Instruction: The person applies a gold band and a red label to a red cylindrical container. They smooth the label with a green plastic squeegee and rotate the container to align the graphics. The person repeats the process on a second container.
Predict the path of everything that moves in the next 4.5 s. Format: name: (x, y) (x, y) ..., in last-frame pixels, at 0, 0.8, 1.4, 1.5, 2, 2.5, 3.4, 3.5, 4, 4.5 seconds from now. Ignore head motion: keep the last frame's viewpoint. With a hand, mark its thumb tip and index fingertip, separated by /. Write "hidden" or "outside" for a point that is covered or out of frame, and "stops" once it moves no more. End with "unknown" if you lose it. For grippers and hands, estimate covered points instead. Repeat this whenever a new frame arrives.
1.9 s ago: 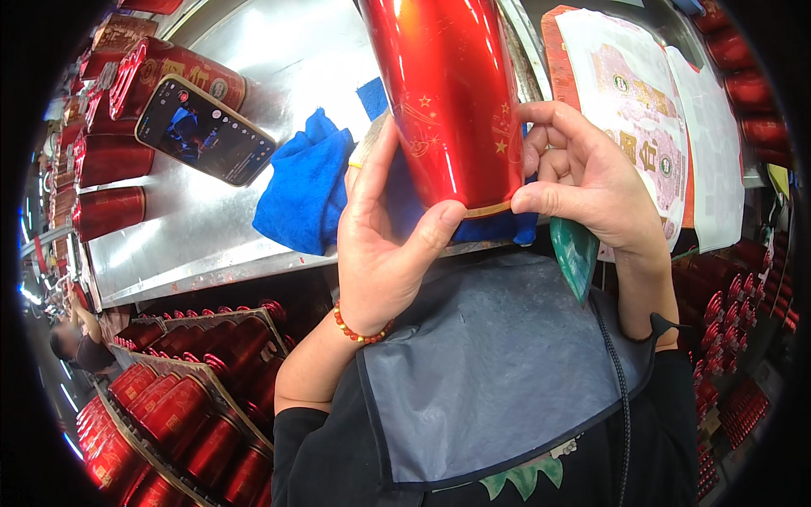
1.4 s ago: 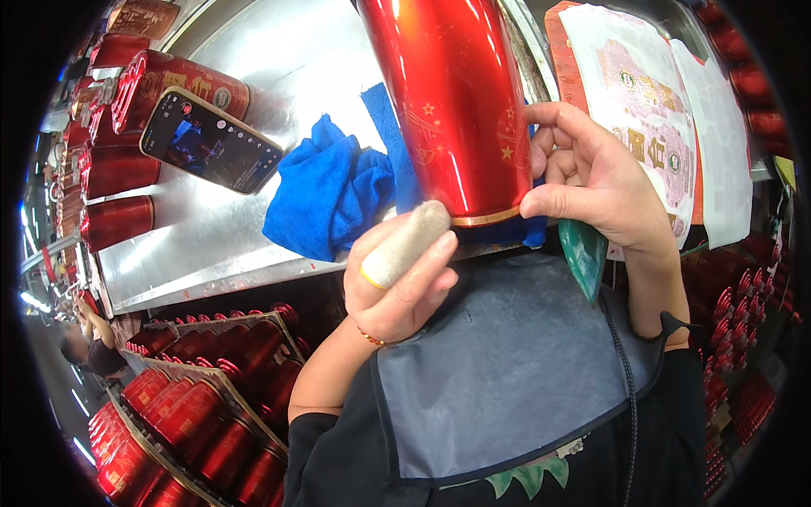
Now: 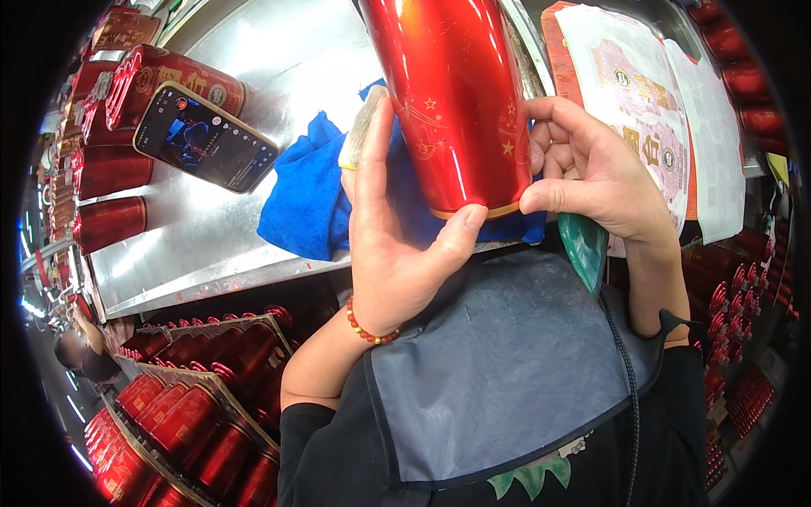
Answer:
green plastic squeegee: (583, 247) (612, 161) (590, 231) stops
left hand: (478, 211)/(381, 98) (421, 227)/(402, 172) (492, 212)/(400, 111) (491, 211)/(399, 110) (476, 207)/(407, 110) (480, 209)/(400, 109) (477, 205)/(406, 102) (472, 206)/(405, 103) (476, 210)/(408, 103) (468, 198)/(408, 100)
right hand: (519, 210)/(508, 119) (537, 102)/(519, 51) (513, 176)/(514, 62) (512, 177)/(511, 60) (511, 180)/(503, 61) (510, 180)/(502, 62) (509, 181)/(498, 61) (510, 180)/(499, 61) (515, 185)/(502, 70) (510, 179)/(505, 65)

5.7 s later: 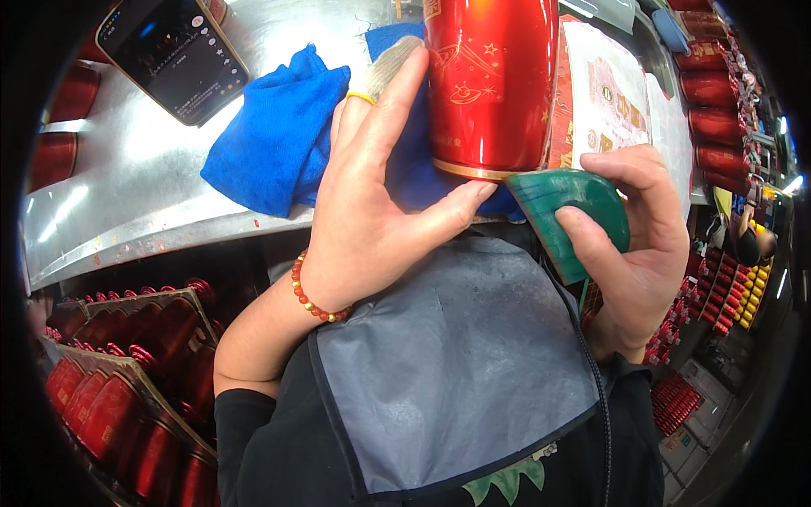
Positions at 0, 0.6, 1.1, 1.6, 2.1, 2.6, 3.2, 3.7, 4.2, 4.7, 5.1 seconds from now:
green plastic squeegee: (570, 218) (603, 214) (597, 208) (594, 208) (591, 215) (587, 223) (607, 287) (618, 300) (622, 291) (616, 282) (613, 282)
left hand: (463, 186)/(420, 51) (481, 172)/(425, 37) (472, 169)/(421, 35) (479, 167)/(422, 36) (479, 170)/(424, 35) (455, 176)/(415, 44) (456, 177)/(464, 81) (461, 175)/(484, 102) (461, 172)/(486, 100) (458, 172)/(482, 101) (458, 168)/(486, 94)
right hand: (571, 221)/(587, 159) (602, 208)/(626, 151) (603, 207)/(617, 153) (598, 208)/(612, 151) unknown

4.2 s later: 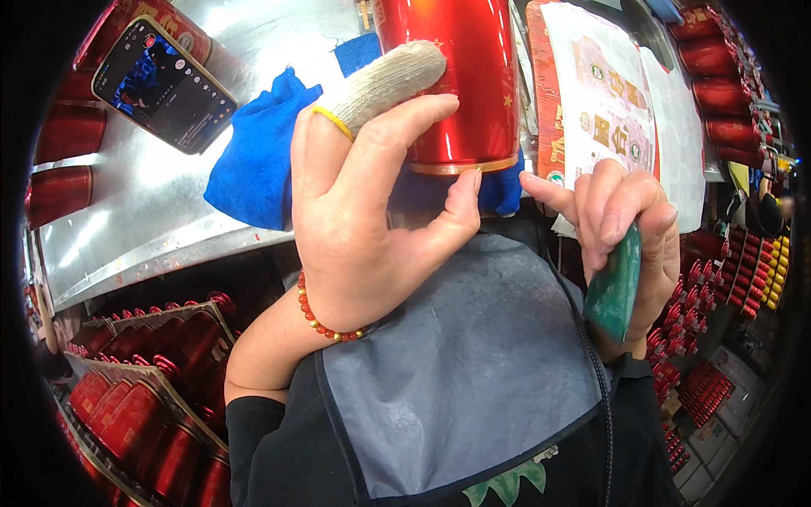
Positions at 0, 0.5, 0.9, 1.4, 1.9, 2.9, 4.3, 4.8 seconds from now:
green plastic squeegee: (615, 281) (607, 271) (602, 272) (599, 260) (595, 254) (517, 248) (542, 218) (573, 206)
left hand: (439, 171)/(444, 96) (436, 171)/(440, 97) (435, 168)/(443, 90) (449, 164)/(392, 67) (455, 167)/(381, 59) (437, 151)/(375, 67) (447, 151)/(377, 46) (445, 169)/(377, 55)
right hand: (681, 197)/(608, 242) (670, 204)/(593, 227) (664, 196)/(586, 226) (655, 188)/(583, 216) (651, 176)/(579, 210) (510, 220)/(502, 158) (543, 163)/(539, 145) (571, 200)/(587, 149)

